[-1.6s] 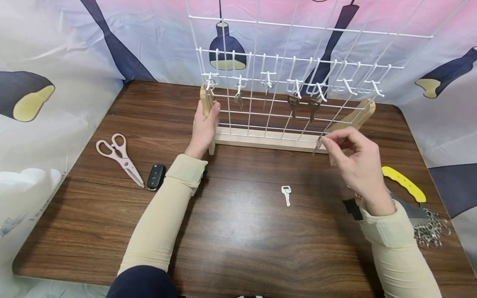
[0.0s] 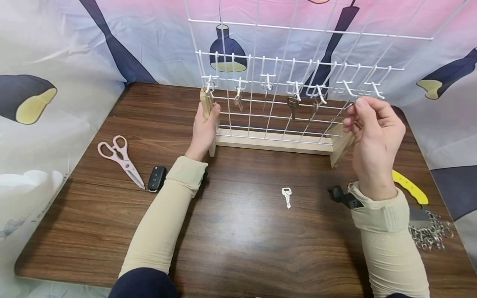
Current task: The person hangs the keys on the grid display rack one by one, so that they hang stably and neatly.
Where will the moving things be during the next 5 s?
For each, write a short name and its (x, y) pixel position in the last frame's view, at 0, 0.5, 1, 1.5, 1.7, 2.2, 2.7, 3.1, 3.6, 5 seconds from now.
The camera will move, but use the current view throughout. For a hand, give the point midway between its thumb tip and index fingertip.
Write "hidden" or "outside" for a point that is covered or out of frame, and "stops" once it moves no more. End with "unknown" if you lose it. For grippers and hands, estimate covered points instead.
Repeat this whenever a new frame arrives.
shiny silver key with ring: (287, 196) (287, 196) (287, 196) (287, 196) (287, 196) (286, 197) (285, 197) (287, 197) (290, 189) (366, 118)
right hand: (353, 100) (351, 100) (339, 119) (285, 183) (282, 192) (285, 193) (285, 190) (287, 189) (291, 180) (379, 105)

